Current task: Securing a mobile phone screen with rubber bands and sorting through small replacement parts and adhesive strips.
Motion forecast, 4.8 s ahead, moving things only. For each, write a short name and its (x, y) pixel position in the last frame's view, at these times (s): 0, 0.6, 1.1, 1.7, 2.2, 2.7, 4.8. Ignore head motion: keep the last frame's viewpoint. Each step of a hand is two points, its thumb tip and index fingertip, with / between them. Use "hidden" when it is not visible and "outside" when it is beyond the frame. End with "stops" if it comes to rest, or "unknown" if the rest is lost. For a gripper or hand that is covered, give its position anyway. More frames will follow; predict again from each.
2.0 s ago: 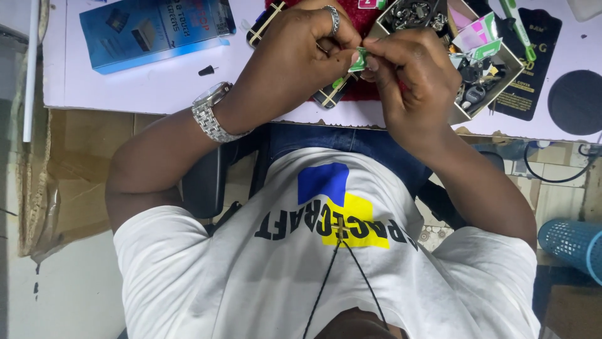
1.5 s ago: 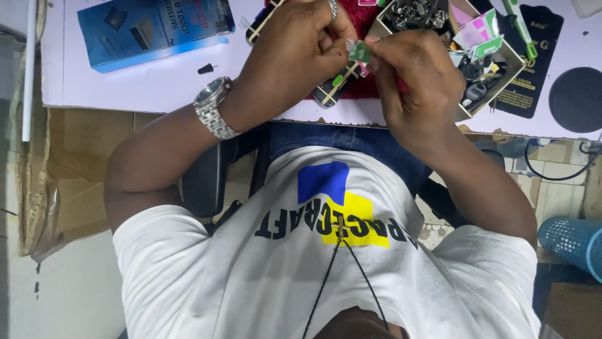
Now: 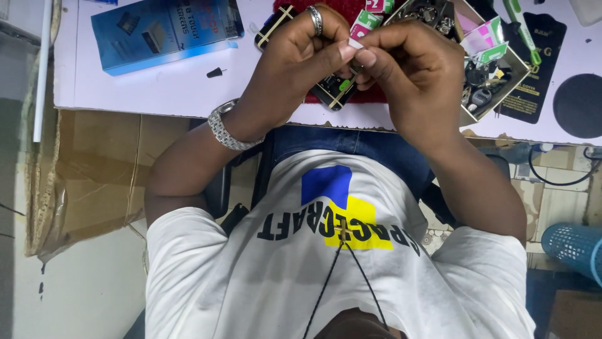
black phone wrapped in rubber bands: (309, 57) (309, 57) (309, 57) (310, 53) (316, 67) (316, 65) (300, 59)
small white cleaning wipe: (355, 44) (348, 66) (327, 82) (376, 62) (358, 93) (354, 91) (327, 60)
left hand: (351, 48)/(348, 49) (342, 63)/(345, 65) (338, 53)/(334, 42) (339, 104)/(337, 66) (342, 117)/(341, 62) (341, 113)/(342, 61) unknown
right hand: (359, 50)/(360, 49) (349, 65)/(358, 65) (325, 85)/(338, 91) (380, 69)/(385, 63) (357, 104)/(357, 91) (353, 108)/(352, 91) (329, 89)/(321, 67)

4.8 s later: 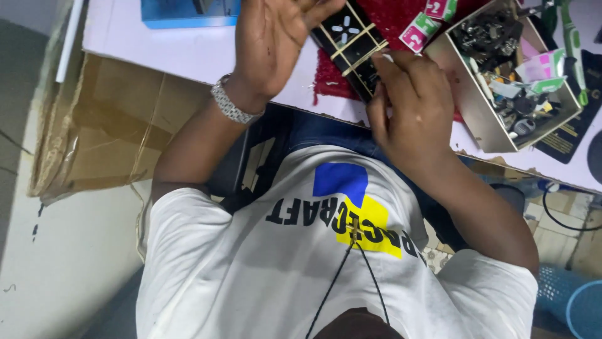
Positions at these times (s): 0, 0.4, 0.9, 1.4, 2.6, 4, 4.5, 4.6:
black phone wrapped in rubber bands: (351, 47) (353, 39) (352, 45) (363, 39) (339, 73) (354, 89) stops
small white cleaning wipe: (384, 53) (388, 40) (392, 27) (427, 38) (390, 97) (390, 81) (377, 97) (401, 69)
right hand: (378, 83)/(376, 58) (316, 65)/(335, 54) (339, 77)/(391, 27) (338, 71)/(426, 32) (382, 94)/(383, 92) (391, 72)/(407, 82) (380, 82)/(396, 94) (408, 57)/(424, 74)

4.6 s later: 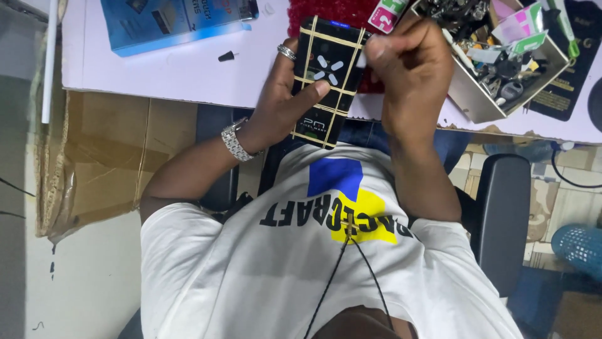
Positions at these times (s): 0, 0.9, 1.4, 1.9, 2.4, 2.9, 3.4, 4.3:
black phone wrapped in rubber bands: (325, 82) (320, 78) (322, 82) (309, 73) (310, 73) (310, 69) (308, 65) (299, 54)
small white cleaning wipe: (365, 54) (349, 98) (354, 97) hidden hidden hidden hidden (344, 59)
left hand: (325, 85)/(317, 40) (315, 79)/(311, 36) (320, 85)/(313, 44) (303, 71)/(298, 37) (307, 73)/(299, 37) (308, 69)/(295, 28) (272, 60)/(287, 25) (257, 57)/(269, 26)
right hand: (370, 40)/(391, 54) (346, 73)/(347, 59) (363, 55)/(355, 74) (343, 84)/(337, 59) (344, 85)/(338, 63) (344, 80)/(338, 56) (349, 75)/(340, 49) (333, 101)/(336, 61)

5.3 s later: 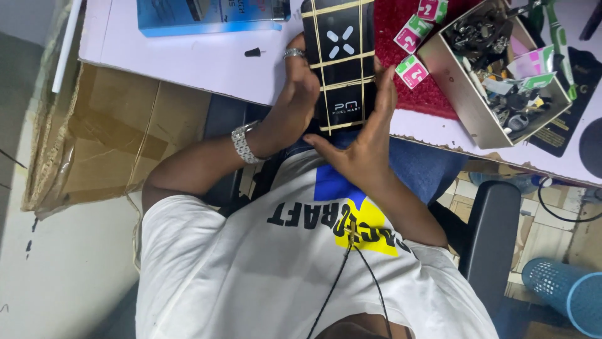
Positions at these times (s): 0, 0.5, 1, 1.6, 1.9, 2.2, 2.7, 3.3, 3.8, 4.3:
black phone wrapped in rubber bands: (341, 58) (329, 82) (294, 65) (312, 73) (309, 70) (308, 77) (309, 79) (310, 74) (302, 64) (303, 72)
left hand: (306, 81)/(300, 33) (328, 123)/(347, 86) (323, 119)/(321, 92) (338, 103)/(339, 28) (336, 102)/(339, 30) (342, 110)/(340, 47) (346, 110)/(344, 53) (342, 106)/(341, 50) (333, 93)/(332, 37) (338, 101)/(338, 48)
right hand: (305, 136)/(395, 74) (315, 147)/(410, 88) (314, 139)/(391, 70) (378, 132)/(390, 64) (379, 115)/(385, 66) (380, 112)/(386, 76) (384, 107)/(385, 81) (377, 112)/(384, 80) (379, 99)/(379, 90) (379, 96)/(383, 97)

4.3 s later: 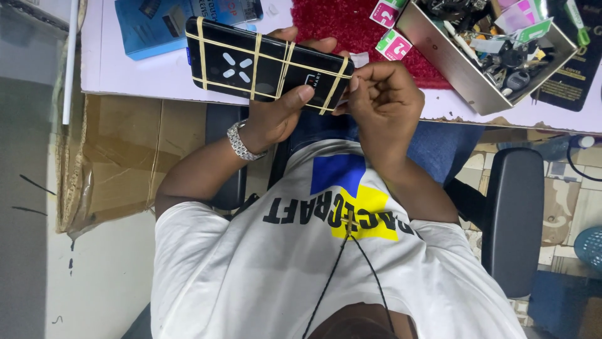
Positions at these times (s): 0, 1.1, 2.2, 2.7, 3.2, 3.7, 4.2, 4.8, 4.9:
black phone wrapped in rubber bands: (268, 66) (265, 51) (255, 57) (272, 52) (278, 51) (277, 50) (278, 49) (287, 48) (286, 46)
left hand: (308, 89)/(298, 36) (286, 72)/(295, 17) (201, 50)/(292, 53) (220, 41)/(307, 44) (227, 47)/(315, 52) (263, 71)/(315, 54) (256, 97)/(301, 17) (262, 113)/(315, 17) (268, 111)/(320, 32)
right hand: (352, 78)/(355, 78) (349, 88)/(356, 72) (288, 141)/(314, 99) (300, 120)/(329, 90) (306, 117)/(339, 89) (292, 121)/(326, 69) (306, 127)/(333, 76) (293, 138)/(343, 77) (295, 137)/(340, 76)

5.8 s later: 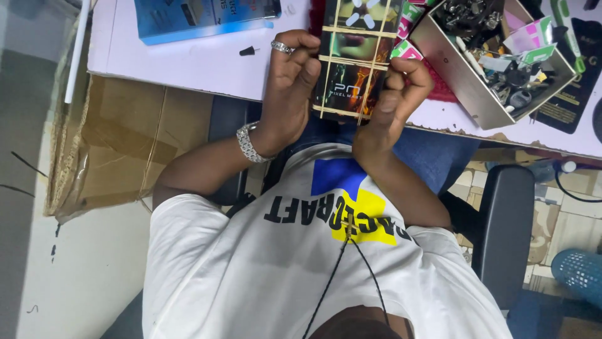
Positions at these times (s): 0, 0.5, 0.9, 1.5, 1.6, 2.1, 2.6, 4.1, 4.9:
black phone wrapped in rubber bands: (356, 45) (405, 4) (409, 33) (395, 55) (393, 55) (391, 57) (391, 57) (391, 64) (391, 64)
left hand: (313, 66)/(312, 45) outside (340, 71)/(355, 60) (326, 83)/(349, 78) (323, 83)/(345, 80) (321, 75)/(343, 85) (322, 73)/(342, 85) (322, 82)/(352, 54) (319, 84)/(339, 66)
right hand: (393, 97)/(399, 66) (450, 49)/(447, 21) (449, 97)/(446, 68) (458, 110)/(430, 90) (456, 106)/(426, 89) (450, 106)/(423, 93) (446, 103)/(422, 97) (437, 115)/(434, 80) (436, 119)/(436, 85)

